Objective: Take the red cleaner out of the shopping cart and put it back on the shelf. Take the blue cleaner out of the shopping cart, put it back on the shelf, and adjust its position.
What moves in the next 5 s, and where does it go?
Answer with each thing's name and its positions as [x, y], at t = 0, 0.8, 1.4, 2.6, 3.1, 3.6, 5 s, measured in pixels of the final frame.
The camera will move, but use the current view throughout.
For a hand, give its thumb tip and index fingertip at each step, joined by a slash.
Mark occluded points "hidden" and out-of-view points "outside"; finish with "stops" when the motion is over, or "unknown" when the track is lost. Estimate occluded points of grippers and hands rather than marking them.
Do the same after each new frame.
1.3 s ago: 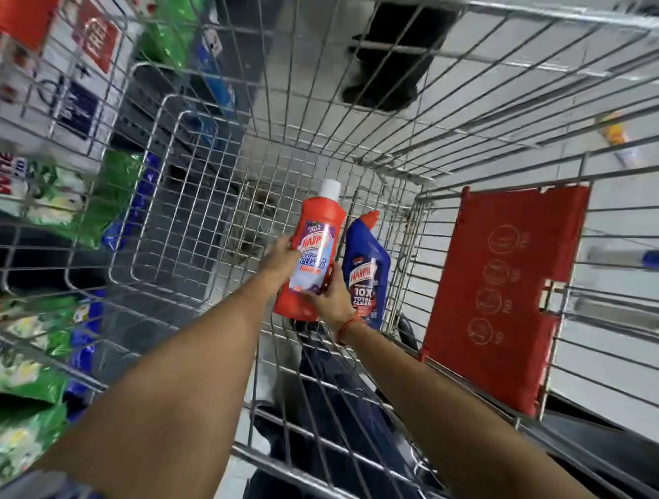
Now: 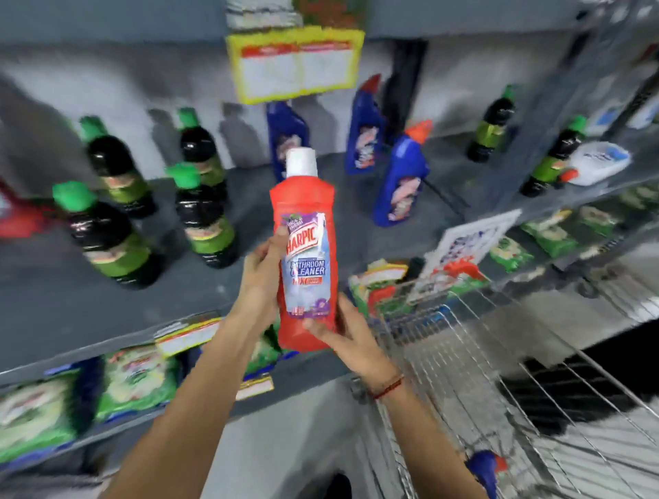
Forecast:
red Harpic cleaner bottle: [305, 255] outside outside hidden hidden hidden outside
blue Harpic cleaner bottle: [482, 473] hidden hidden [474, 477] [470, 479] [470, 465] [293, 196]
left hand: [288, 232]/[310, 248] outside outside [463, 394]/[462, 391] [449, 453]/[449, 445] [440, 476]/[447, 448] [291, 237]/[278, 202]
right hand: [308, 327]/[310, 297] outside outside [477, 463]/[479, 470] [457, 494]/outside [454, 480]/[477, 480] [307, 224]/[315, 175]

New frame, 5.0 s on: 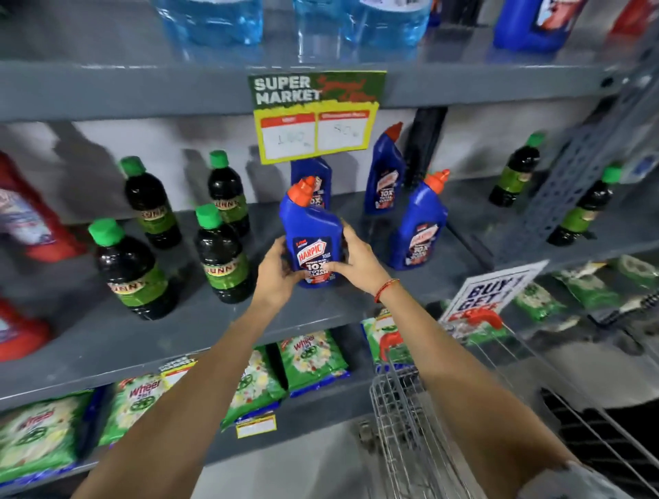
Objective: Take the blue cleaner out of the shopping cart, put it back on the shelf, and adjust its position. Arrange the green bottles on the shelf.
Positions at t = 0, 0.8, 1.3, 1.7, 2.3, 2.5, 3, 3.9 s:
blue Harpic cleaner bottle: [312, 239] [316, 239] [319, 239] [323, 235] [325, 236] [331, 241] stops
left hand: [308, 277]/[298, 242] [355, 269]/[286, 258] [351, 270]/[297, 264] [354, 264]/[303, 262] [325, 284]/[309, 262] [319, 280]/[308, 260] [295, 289]/[291, 273] [170, 306]/[140, 294]
right hand: [324, 266]/[335, 219] [386, 263]/[434, 245] [386, 256]/[434, 240] [388, 257]/[430, 239] [380, 280]/[400, 262] [341, 275]/[356, 252] [350, 276]/[359, 262] [215, 299]/[242, 273]

